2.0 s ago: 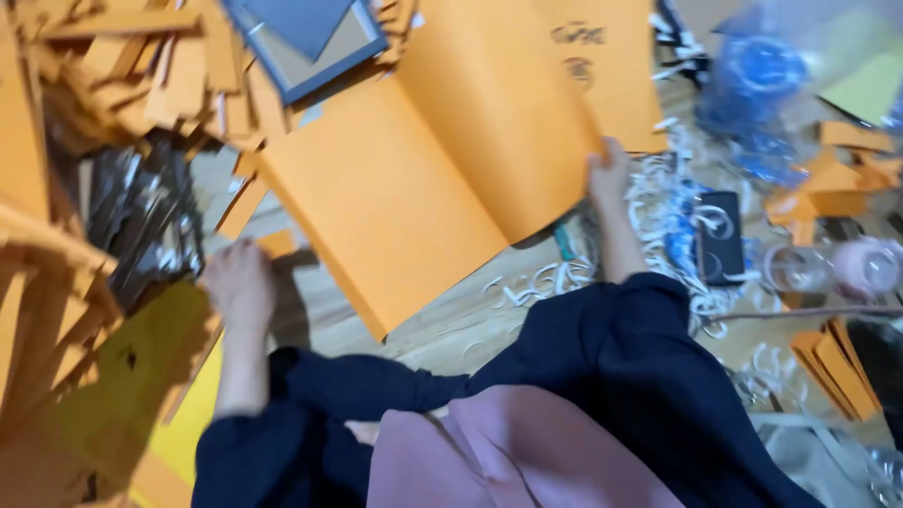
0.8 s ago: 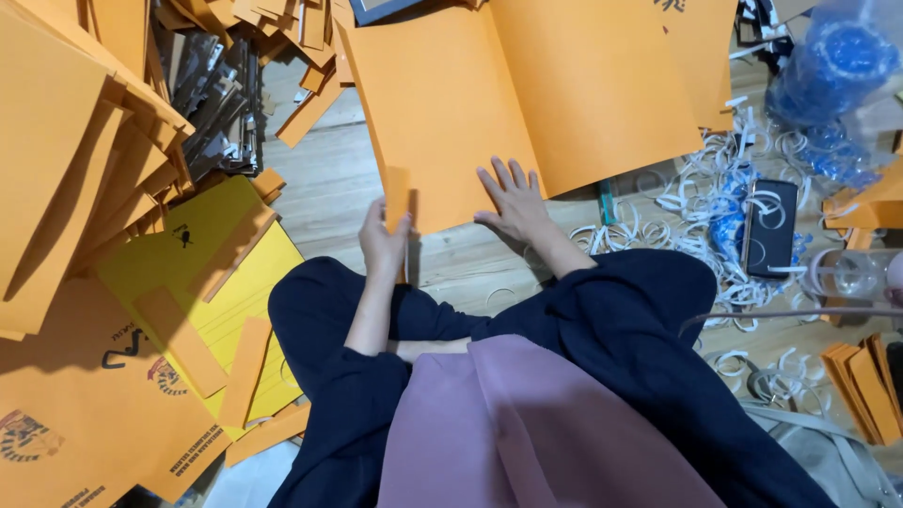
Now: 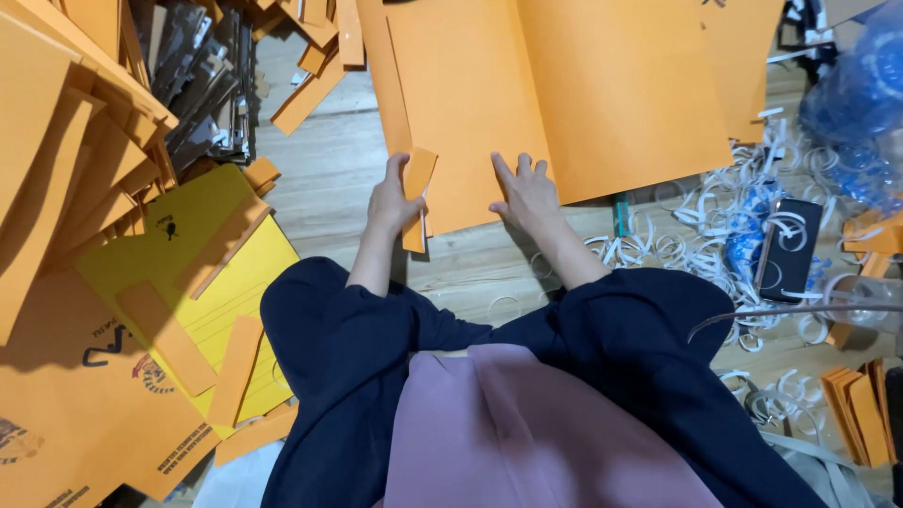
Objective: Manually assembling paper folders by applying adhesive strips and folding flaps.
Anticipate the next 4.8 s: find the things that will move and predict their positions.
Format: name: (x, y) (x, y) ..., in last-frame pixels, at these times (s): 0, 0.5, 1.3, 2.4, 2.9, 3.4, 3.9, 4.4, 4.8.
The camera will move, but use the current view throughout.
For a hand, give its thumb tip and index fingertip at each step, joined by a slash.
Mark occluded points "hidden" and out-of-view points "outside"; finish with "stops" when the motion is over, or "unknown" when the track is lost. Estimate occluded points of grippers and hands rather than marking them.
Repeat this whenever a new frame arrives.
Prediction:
orange adhesive paper strip: (416, 198) (448, 233) (456, 209) (454, 233) (468, 213) stops
left hand: (425, 203)/(407, 155) (456, 239)/(450, 226) (412, 239)/(414, 230) (434, 244)/(433, 247) (423, 240)/(421, 241) (425, 240)/(428, 243) stops
right hand: (492, 206)/(499, 156) (474, 203)/(484, 202) (499, 215)/(488, 199) (456, 261)/(468, 249) (499, 216)/(504, 189) (432, 249)/(432, 249) (432, 247)/(434, 248) (437, 252)/(440, 249) (446, 242)/(446, 242)

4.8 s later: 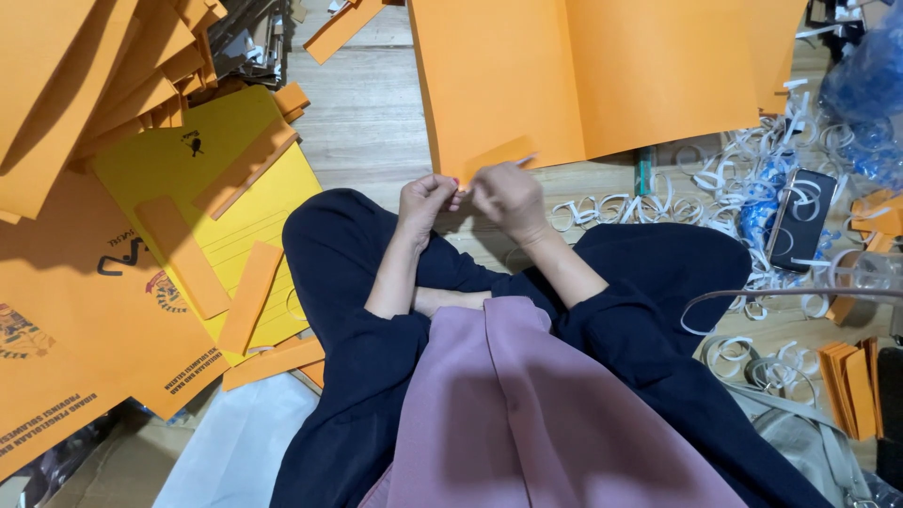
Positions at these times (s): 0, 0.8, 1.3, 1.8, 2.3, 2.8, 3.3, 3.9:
orange adhesive paper strip: (497, 158) (394, 142) (394, 142) (394, 142) (387, 134) (347, 74) (335, 88) (334, 91)
orange adhesive paper strip: (343, 28) (343, 28) (343, 28) (454, 92) (570, 136) (576, 147) (568, 148) (519, 160)
green utility knife: (643, 172) (650, 163) (648, 150) stops
left hand: (454, 184)/(457, 187) (327, 99)/(327, 96) (300, 0)/outside (432, 35)/(432, 48) (398, 158)/(390, 130) (338, 102)/(341, 102) (334, 94)/(327, 89) (463, 175)/(459, 180)
right hand: (478, 180)/(478, 180) (643, 195)/(643, 197) (638, 199)/(638, 209) (566, 135)/(578, 89) (568, 147)/(565, 156) (573, 153)/(569, 165) (566, 156)/(561, 162) (535, 167)/(571, 158)

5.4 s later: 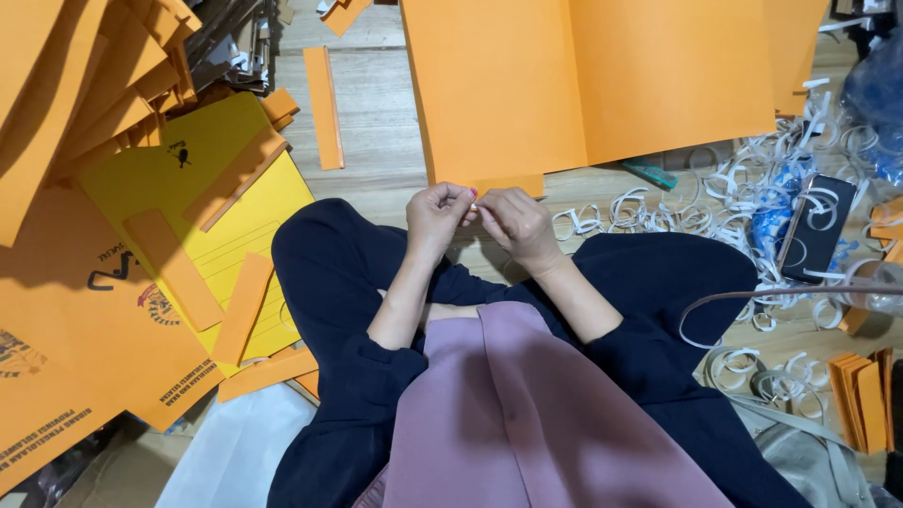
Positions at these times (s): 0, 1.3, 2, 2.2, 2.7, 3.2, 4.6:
orange adhesive paper strip: (501, 189) (414, 131) (505, 138) (493, 155) (501, 166) (506, 187) (499, 168)
left hand: (469, 194)/(470, 198) (358, 168)/(361, 173) (485, 183)/(477, 187) (474, 172)/(453, 147) (452, 180)/(445, 173) (456, 203)/(452, 194) (450, 189)/(440, 182)
right hand: (482, 207)/(483, 203) (734, 142)/(736, 150) (494, 199)/(495, 189) (545, 167)/(534, 156) (563, 165)/(574, 161) (562, 189)/(574, 182) (550, 166)/(559, 164)

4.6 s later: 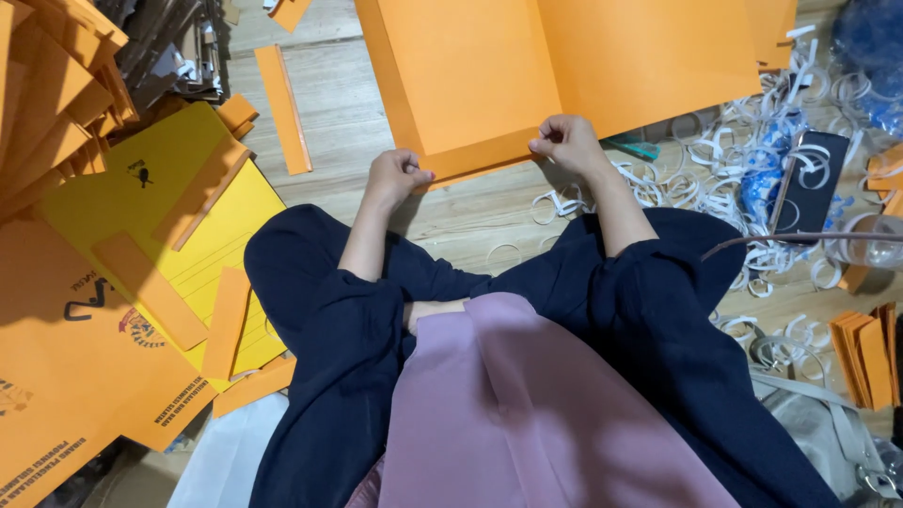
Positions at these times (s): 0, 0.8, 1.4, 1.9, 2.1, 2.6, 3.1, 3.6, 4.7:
left hand: (431, 180)/(421, 175) (436, 184)/(428, 181) (432, 186)/(424, 184) (432, 186)/(426, 184) (431, 185)/(425, 183) (431, 185)/(426, 183) (428, 184)/(427, 182) (432, 180)/(429, 177) (440, 179)/(419, 123)
right hand: (531, 149)/(540, 147) (547, 151)/(554, 153) (545, 153)/(553, 155) (548, 150)/(554, 155) (545, 149)/(556, 154) (542, 151)/(556, 155) (534, 154)/(550, 152) (476, 197)/(466, 171) (480, 229)/(485, 173)

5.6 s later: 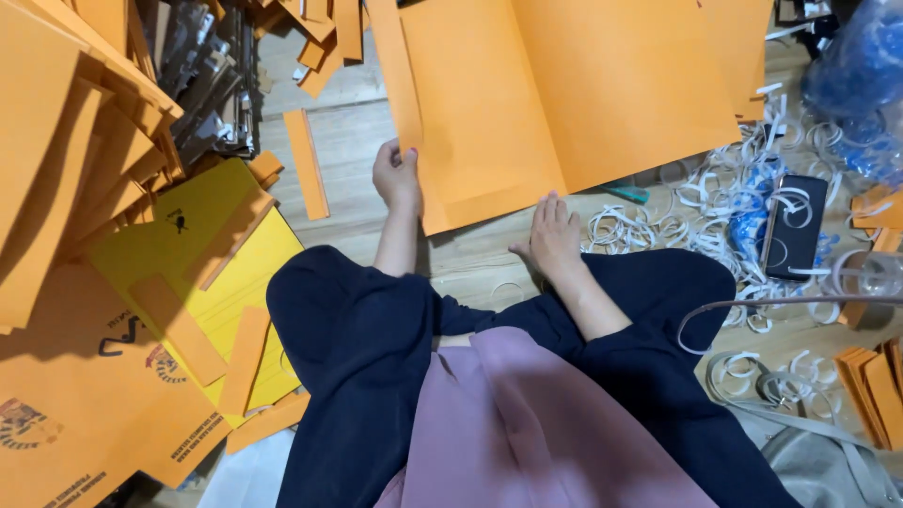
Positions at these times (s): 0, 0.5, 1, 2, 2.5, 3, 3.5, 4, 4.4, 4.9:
large orange paper folder: (539, 87) (534, 64) (529, 41) (486, 97) (456, 98) (419, 99) (423, 115) (416, 123) stops
orange adhesive paper strip: (306, 164) (306, 164) (294, 161) (280, 224) (256, 233) (328, 193) (417, 182) (440, 158) (436, 160) (496, 123)

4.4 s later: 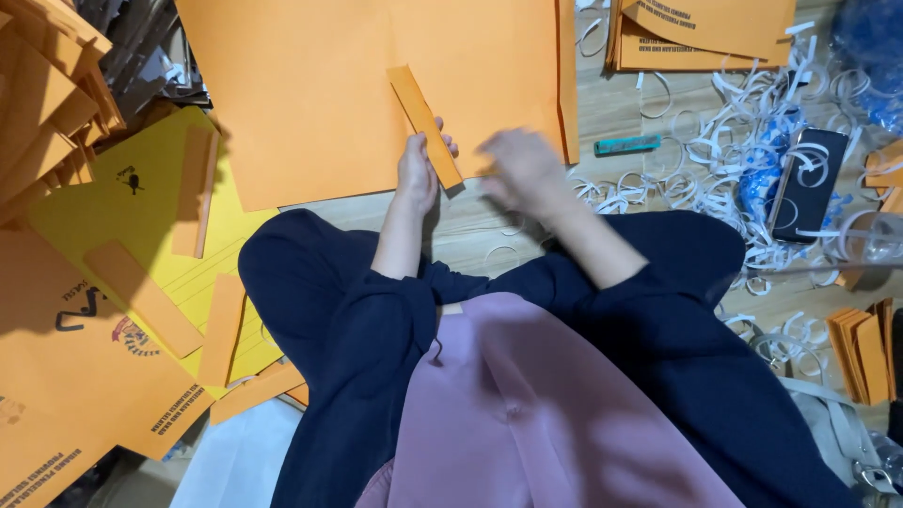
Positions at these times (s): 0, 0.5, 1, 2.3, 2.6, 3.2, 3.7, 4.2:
orange adhesive paper strip: (425, 127) (490, 86) (493, 156) (489, 167) (490, 165) (490, 164) stops
left hand: (420, 136)/(437, 124) (426, 146)/(436, 128) (434, 169)/(437, 165) (440, 175)/(433, 173) (441, 174)/(435, 172) (440, 173)/(435, 172) (440, 174)/(435, 174) (465, 176)/(472, 154)
right hand: (484, 182)/(488, 149) (552, 119)/(551, 106) (547, 156)/(557, 146) (543, 167)/(547, 160) stops

